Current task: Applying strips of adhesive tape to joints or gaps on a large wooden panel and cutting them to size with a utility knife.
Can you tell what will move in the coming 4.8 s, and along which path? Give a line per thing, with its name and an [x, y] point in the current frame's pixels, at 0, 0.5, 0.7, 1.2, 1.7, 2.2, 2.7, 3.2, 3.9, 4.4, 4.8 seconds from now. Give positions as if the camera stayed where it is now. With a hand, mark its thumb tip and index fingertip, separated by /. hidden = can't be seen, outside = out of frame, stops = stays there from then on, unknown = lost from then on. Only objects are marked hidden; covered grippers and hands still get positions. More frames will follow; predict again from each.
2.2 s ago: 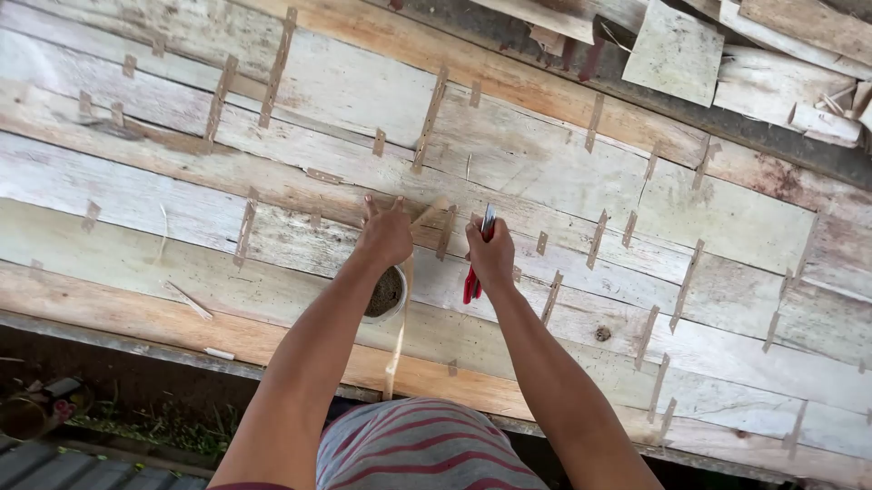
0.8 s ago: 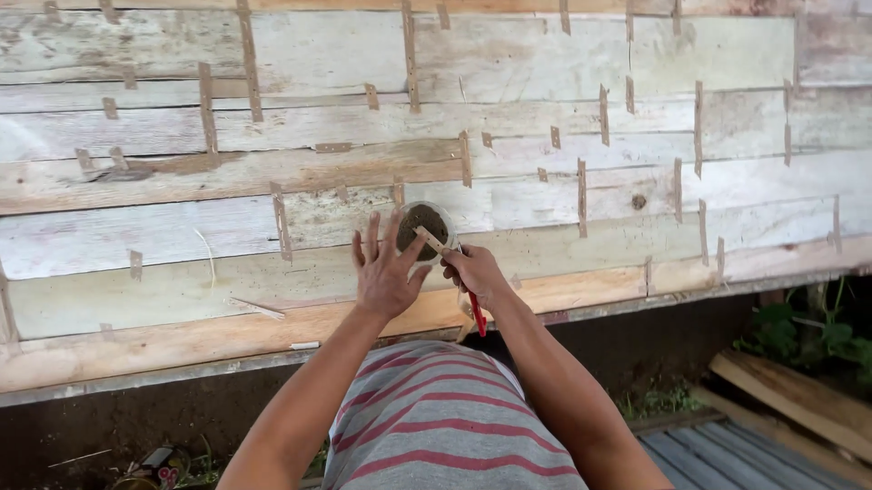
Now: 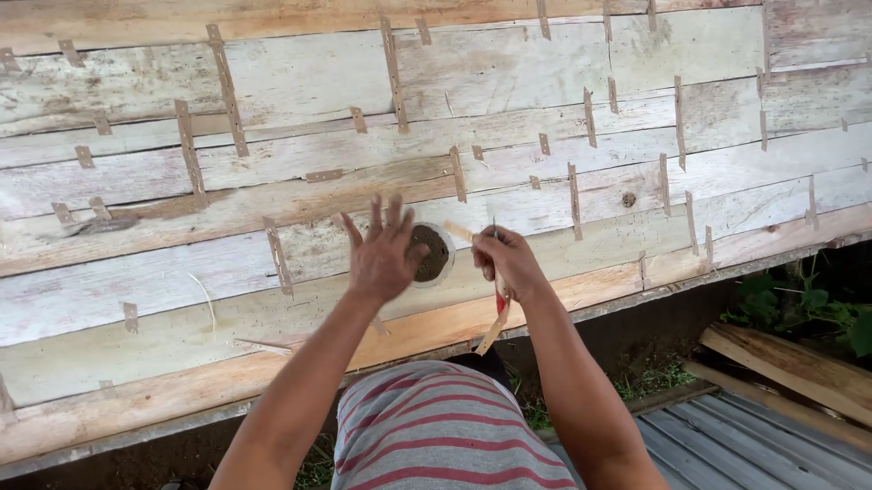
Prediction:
red utility knife: [499, 276] [471, 235] [457, 222] [455, 220] [453, 227] [453, 224] [454, 214] [479, 164] [450, 194] [451, 200] [498, 199]
long strip of brown paper tape: [501, 293] [482, 244] [472, 234] [470, 234] [465, 247] [465, 251] [463, 249] [465, 239] [467, 252] [488, 248] [488, 248]
left hand: [432, 243]/[415, 210] [412, 205]/[405, 169] [415, 204]/[407, 168] [426, 202]/[409, 167] [424, 213]/[414, 165] [425, 204]/[419, 163] [422, 221]/[419, 173] [424, 226]/[427, 180] [428, 217]/[421, 167] [428, 223]/[422, 166] [429, 215]/[421, 165]
right hand: [476, 239]/[475, 245] [448, 185]/[448, 190] [436, 173]/[436, 175] [434, 175]/[436, 175] [429, 187]/[433, 193] [429, 187]/[431, 195] [427, 180]/[431, 192] [435, 173]/[436, 173] [429, 201]/[448, 199] [440, 203]/[451, 198] [480, 198]/[485, 195]

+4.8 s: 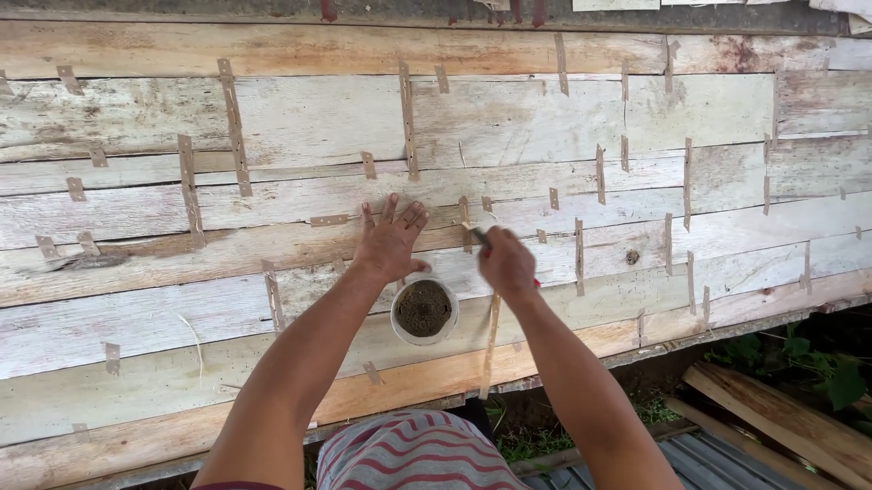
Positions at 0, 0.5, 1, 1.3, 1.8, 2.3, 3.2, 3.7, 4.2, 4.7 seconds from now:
red utility knife: [501, 253] [449, 168] [425, 150] [449, 175] [448, 180] [511, 264] [481, 299] [489, 346] [489, 338] [488, 337]
long strip of brown paper tape: [493, 316] [493, 316] [493, 316] [493, 316] [493, 316] [517, 324] [499, 358] [478, 360] [481, 353] [484, 364]
left hand: [431, 268]/[427, 215] [411, 196]/[398, 148] [409, 195]/[396, 149] [408, 195]/[396, 147] [407, 193]/[396, 149] [442, 211]/[442, 195] [437, 284]/[439, 284] [415, 284]/[418, 285] [412, 288]/[400, 272] [456, 341]/[443, 299]
right hand: [483, 251]/[488, 247] [426, 167]/[442, 168] [409, 162]/[424, 154] [420, 158]/[432, 154] [414, 167]/[429, 160] [483, 271]/[505, 263] [455, 302]/[462, 293] [452, 322]/[453, 325] [457, 311]/[464, 318] [457, 313]/[464, 321]

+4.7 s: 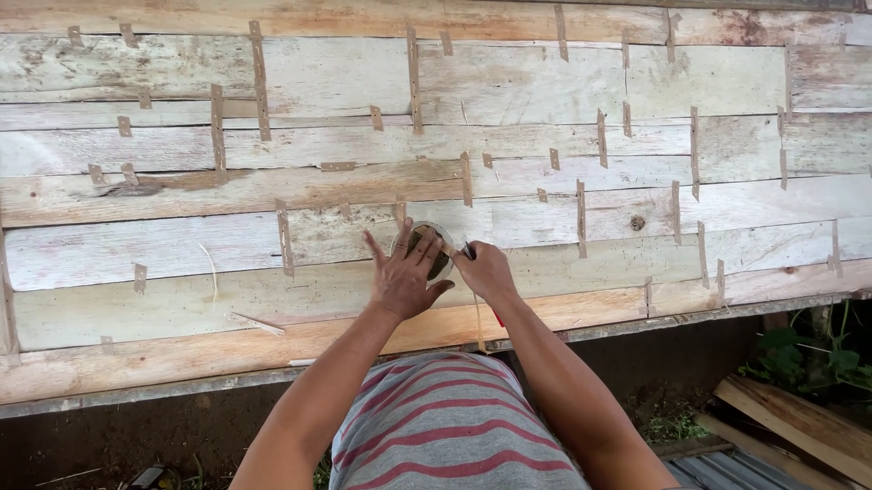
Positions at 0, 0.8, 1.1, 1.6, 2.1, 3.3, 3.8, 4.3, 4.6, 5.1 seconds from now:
red utility knife: [484, 282] [493, 223] [437, 186] [424, 187] [425, 188] [464, 163] [433, 102] [446, 121] [469, 128] [483, 140]
long strip of brown paper tape: [474, 293] [475, 229] [425, 206] [407, 202] [408, 199] [402, 201] [395, 211] [396, 219] [397, 226] [391, 239]
left hand: [450, 281]/[440, 240] [399, 176]/[400, 146] [379, 137]/[390, 102] [397, 139]/[409, 115] [415, 150]/[413, 117] [410, 174]/[416, 129] [411, 179]/[416, 133] [415, 181]/[417, 136] [419, 174]/[419, 135] [416, 176]/[420, 144]
right hand: [453, 255]/[462, 268] [474, 176]/[473, 184] [422, 137]/[423, 145] [409, 144]/[410, 152] [411, 146]/[410, 153] [429, 139]/[448, 146] [418, 115]/[429, 107] [416, 125]/[430, 112] [436, 132]/[442, 131] [449, 141]/[450, 140]

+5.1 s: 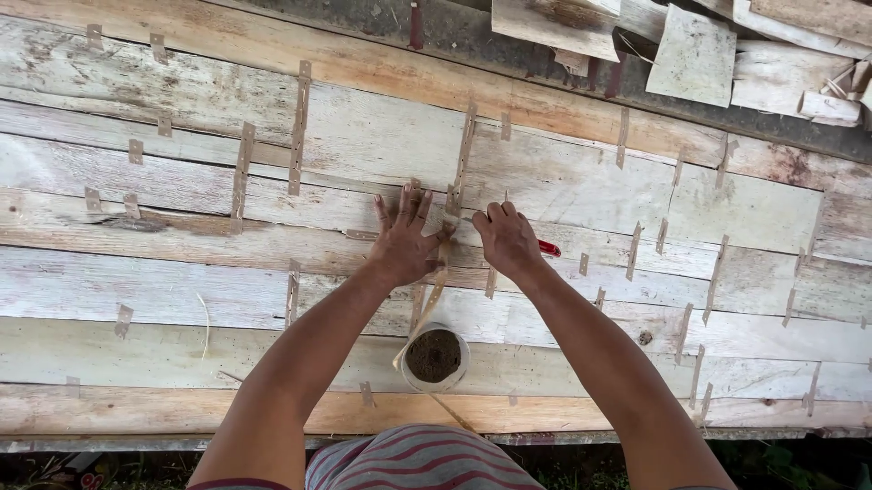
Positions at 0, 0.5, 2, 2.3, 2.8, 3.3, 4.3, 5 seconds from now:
red utility knife: [518, 237] [471, 186] [496, 135] [493, 121] [492, 129] [498, 156] [504, 319] [480, 412]
long strip of brown paper tape: [407, 344] [375, 337] [375, 337] [375, 337] [375, 337] [375, 337] [383, 332] [365, 329]
left hand: [443, 266]/[454, 230] [438, 255]/[435, 202] [473, 255]/[464, 190] [470, 258]/[464, 188] [472, 257]/[463, 189] [471, 257]/[463, 189] [424, 258]/[434, 232] [354, 335]/[360, 310]
right hand: [483, 228]/[484, 227] [446, 185]/[469, 188] [471, 123]/[489, 123] [470, 123]/[487, 121] [469, 132]/[484, 135] [471, 138]/[486, 145] [479, 288]/[489, 287] [465, 372]/[473, 366]

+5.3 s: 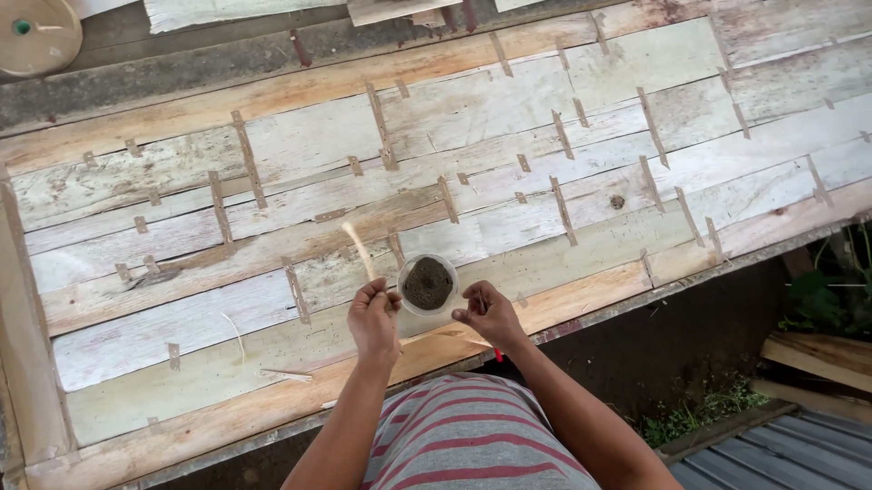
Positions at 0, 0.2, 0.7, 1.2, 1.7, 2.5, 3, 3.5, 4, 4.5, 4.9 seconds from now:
red utility knife: [489, 327] [468, 301] [520, 316] [552, 281] [584, 275] [560, 249] [591, 257] [554, 258] [557, 303] [520, 327] [494, 350]
white plastic cup with dark sponge: [428, 284] [428, 284] [428, 284] [428, 284] [428, 284] [428, 284] [428, 284] [428, 284] [428, 284] [428, 286] [369, 307]
long strip of brown paper tape: [375, 282] [433, 303] [481, 300] [468, 312] [471, 320] [497, 308] [475, 318] [466, 316] [480, 314] [484, 305] [439, 331]
left hand: [384, 295]/[385, 282] [434, 285]/[433, 270] [509, 304]/[505, 282] [489, 292]/[489, 299] [487, 295]/[489, 300] [517, 279]/[520, 285] [488, 292]/[492, 294] [470, 292]/[473, 294] [477, 286]/[483, 293] [442, 307]/[448, 317] [380, 329]/[381, 334]
right hand: [453, 314]/[465, 297] [439, 319]/[447, 271] [494, 280]/[495, 279] [523, 271]/[509, 248] [556, 263]/[540, 238] [557, 249]/[548, 241] [565, 250]/[557, 237] [550, 262]/[543, 240] [517, 266]/[512, 262] [492, 286]/[494, 289] [451, 330]/[457, 330]

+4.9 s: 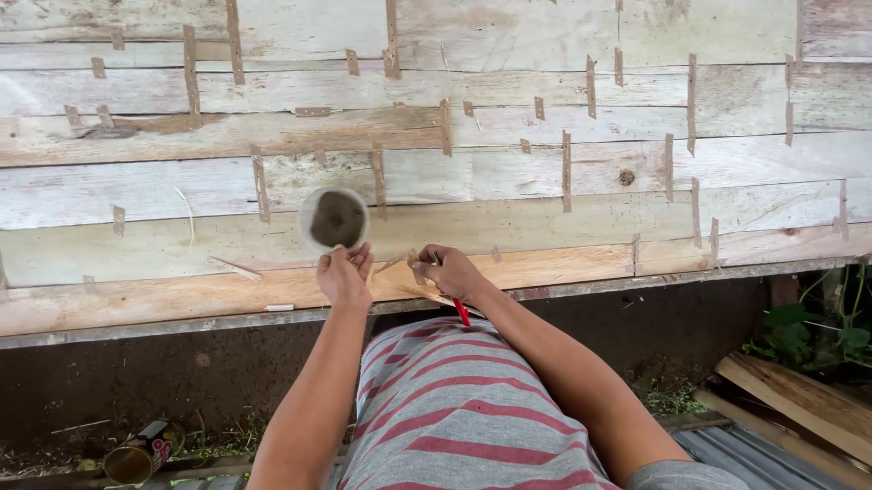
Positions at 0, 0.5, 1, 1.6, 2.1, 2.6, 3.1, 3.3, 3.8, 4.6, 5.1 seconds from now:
red utility knife: [452, 294] [458, 272] [504, 287] [550, 301] [680, 271] [708, 301] [751, 280] [789, 272] [813, 256] outside outside
white plastic cup with dark sponge: [335, 220] [375, 220] [440, 218] [496, 227] [547, 222] [554, 220] [608, 219] [647, 212] [714, 196] [786, 195] outside
long strip of brown paper tape: [406, 265] [421, 251] [476, 244] [544, 250] [654, 275] [671, 277] [723, 280] [761, 271] [793, 265] outside outside
left hand: [341, 245]/[341, 251] [378, 246]/[378, 255] [435, 244]/[432, 249] [487, 249]/[483, 259] [543, 248]/[542, 257] [552, 247]/[558, 258] [602, 243]/[609, 252] [639, 234]/[643, 242] [709, 217]/[714, 225] [784, 218]/[786, 223] outside
right hand: [414, 264]/[420, 266] [430, 248]/[432, 244] [499, 250]/[492, 231] [554, 261]/[567, 250] [679, 270]/[703, 254] [700, 280]/[705, 255] [759, 273]/[757, 257] [797, 267]/[802, 250] [822, 258]/[803, 237] outside outside

